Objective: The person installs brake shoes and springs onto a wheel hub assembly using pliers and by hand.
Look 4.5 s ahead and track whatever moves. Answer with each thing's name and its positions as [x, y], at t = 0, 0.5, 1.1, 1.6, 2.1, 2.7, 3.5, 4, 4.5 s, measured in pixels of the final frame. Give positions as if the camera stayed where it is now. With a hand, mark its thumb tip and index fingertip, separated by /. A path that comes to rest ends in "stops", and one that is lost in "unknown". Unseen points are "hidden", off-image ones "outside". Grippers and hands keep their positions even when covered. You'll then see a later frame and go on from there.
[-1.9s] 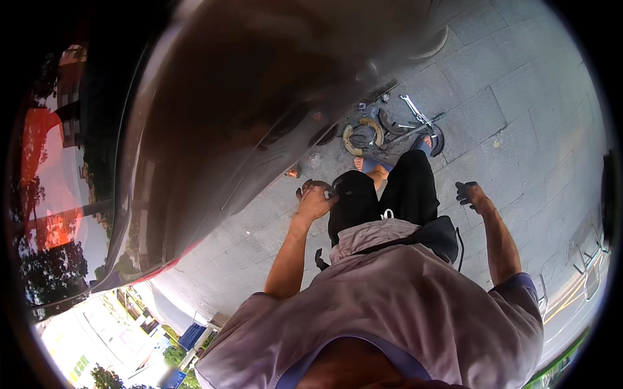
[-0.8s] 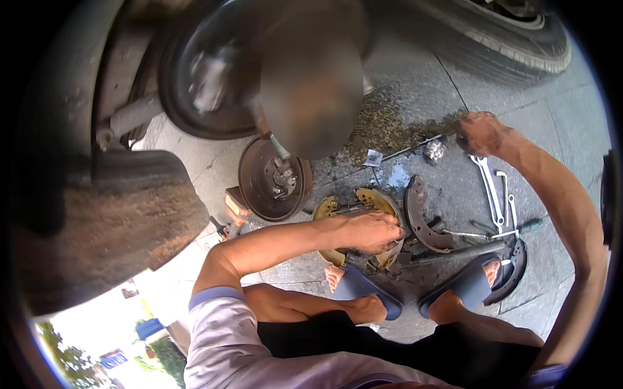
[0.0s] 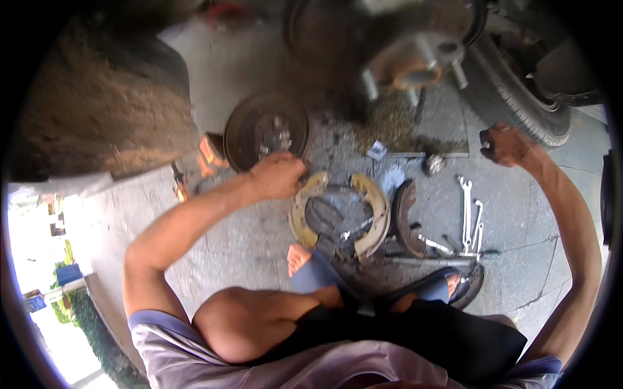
yellow brake shoe pair with spring: [376, 206] [376, 202] [374, 196] [374, 193] [379, 195] [375, 195] [379, 181] [385, 23] [411, 13]
left hand: [298, 184]/[298, 174] [315, 198]/[313, 183] [331, 194]/[335, 182] [337, 192]/[340, 184] [331, 201]/[333, 190] [335, 210]/[337, 185] [333, 201]/[332, 189] [327, 86]/[309, 72] [347, 70]/[322, 54]
right hand: [486, 149]/[489, 144] [422, 176]/[419, 173] [370, 213]/[389, 188] [366, 217]/[391, 182] [372, 209]/[396, 190] [375, 208]/[392, 192] [386, 199]/[404, 181] [418, 31]/outside [439, 14]/outside

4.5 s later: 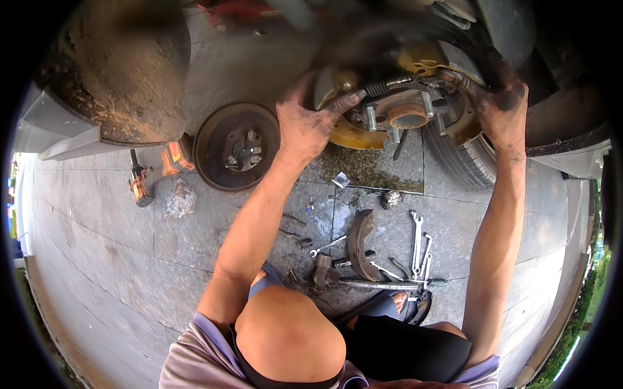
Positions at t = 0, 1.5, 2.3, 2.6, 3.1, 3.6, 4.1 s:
right hand: [447, 75]/[464, 51] [437, 102]/[427, 125] [428, 102]/[437, 127] [431, 121]/[417, 95] [425, 101]/[436, 128] [426, 105]/[434, 118] [429, 98]/[441, 130]

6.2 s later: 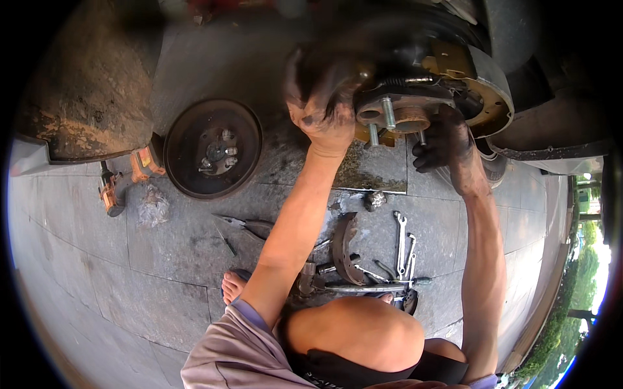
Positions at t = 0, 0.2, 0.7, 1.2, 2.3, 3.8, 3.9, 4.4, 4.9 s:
yellow brake shoe pair with spring: [443, 64] [451, 67] [451, 67] [450, 68] [469, 76] [446, 86] [449, 89] [456, 86] [437, 77]
left hand: [356, 77]/[338, 59] [353, 75]/[339, 57] [359, 75]/[347, 52] [365, 79]/[353, 54] [378, 77]/[361, 51] [334, 120]/[311, 115] [337, 122]/[313, 117] [341, 105]/[320, 97] [327, 97]/[315, 96]
right hand: [453, 106]/[425, 128] [453, 106]/[423, 126] [447, 107]/[415, 132] [449, 111]/[410, 132] [460, 132]/[440, 137] [468, 111]/[459, 100] [471, 113]/[459, 101] [473, 110]/[458, 95] [459, 105]/[449, 93]

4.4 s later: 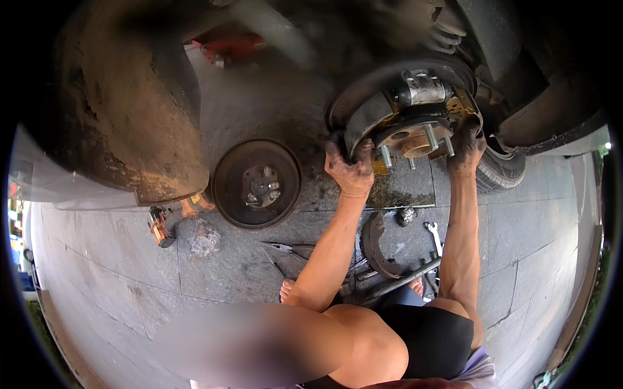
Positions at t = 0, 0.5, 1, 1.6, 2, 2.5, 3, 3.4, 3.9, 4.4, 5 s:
yellow brake shoe pair with spring: [458, 103] [440, 99] [427, 94] [437, 100] [444, 102] [443, 100] [443, 97] [443, 97] [449, 99] [448, 97] [395, 76]
wheel hub with studs: [415, 141] [415, 141] [415, 141] [415, 141] [415, 141] [415, 141] [415, 141] [427, 136] [427, 132] [418, 142] [416, 142]
left hand: [364, 140]/[346, 134] [352, 135]/[341, 133] [334, 151]/[326, 151] [358, 144]/[340, 137] [356, 141]/[339, 137] [355, 137]/[340, 134] [357, 140]/[347, 137] [431, 195]/[438, 168] [423, 189]/[434, 174] [414, 196]/[412, 180] [419, 193]/[416, 182]
right hand: [476, 121]/[463, 108] [464, 119]/[456, 108] [458, 120]/[452, 110] [461, 129]/[452, 116] [465, 130]/[456, 115] [466, 123]/[464, 115] [472, 121]/[475, 114] [474, 119]/[479, 112] [477, 124]/[481, 114] [482, 123]/[483, 113] [457, 97]/[475, 81]

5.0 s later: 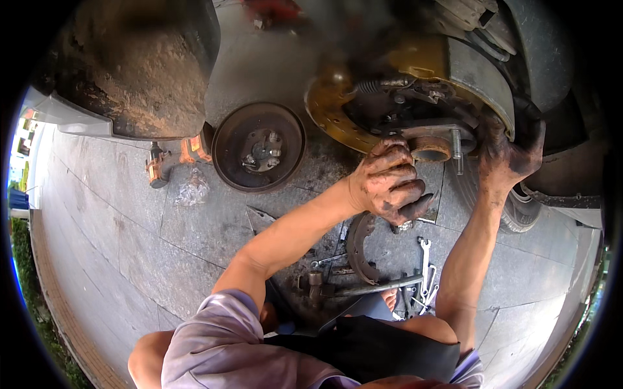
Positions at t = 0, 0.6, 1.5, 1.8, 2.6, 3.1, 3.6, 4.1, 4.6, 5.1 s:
yellow brake shoe pair with spring: [423, 64] [396, 109] [423, 141] [454, 164] [393, 272] [394, 267] [393, 262] [382, 267] stops
left hand: [417, 202]/[417, 188] [343, 148]/[336, 102] [372, 162]/[400, 118] [402, 181]/[415, 160] [348, 268]/[359, 252] [364, 258]/[372, 249] [363, 257]/[369, 250] [357, 265]/[360, 258] [392, 225]/[388, 215] [420, 186]/[416, 199]
right hand: [488, 107]/[513, 98] [491, 115]/[520, 85] [491, 128]/[511, 108] [493, 157]/[518, 133] [422, 250]/[430, 233] [422, 261]/[426, 236] [413, 182]/[413, 174] [420, 159]/[414, 147] [423, 169]/[420, 161] [420, 171]/[416, 163]

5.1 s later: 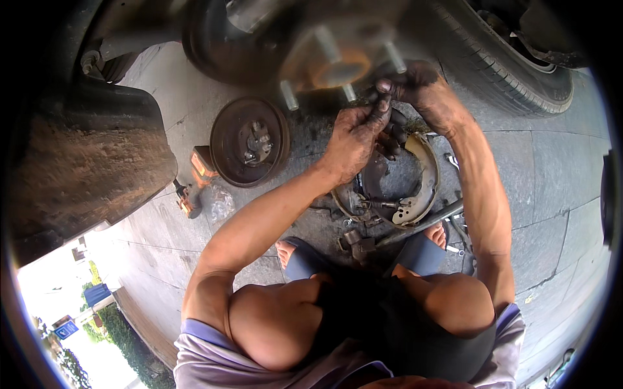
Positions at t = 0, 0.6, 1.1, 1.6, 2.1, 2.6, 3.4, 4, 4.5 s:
parking brake cable: [378, 95] [384, 101] [380, 108] [394, 115] [410, 94] [409, 89] [400, 89] [393, 89] [390, 90]
left hand: [388, 106]/[399, 121] [392, 113]/[388, 125] [389, 127]/[392, 120] [386, 129]/[391, 128] [408, 115]/[399, 133] [404, 106]/[396, 127] [393, 98]/[404, 116] [387, 99]/[394, 124] [382, 101]/[386, 126]
right hand: [379, 89]/[376, 82] [410, 110]/[387, 100] [418, 104]/[383, 103] [414, 106]/[388, 101] [427, 80]/[405, 82] [427, 66]/[403, 51] [420, 72]/[394, 62] [412, 83]/[395, 80] [413, 76]/[394, 74]

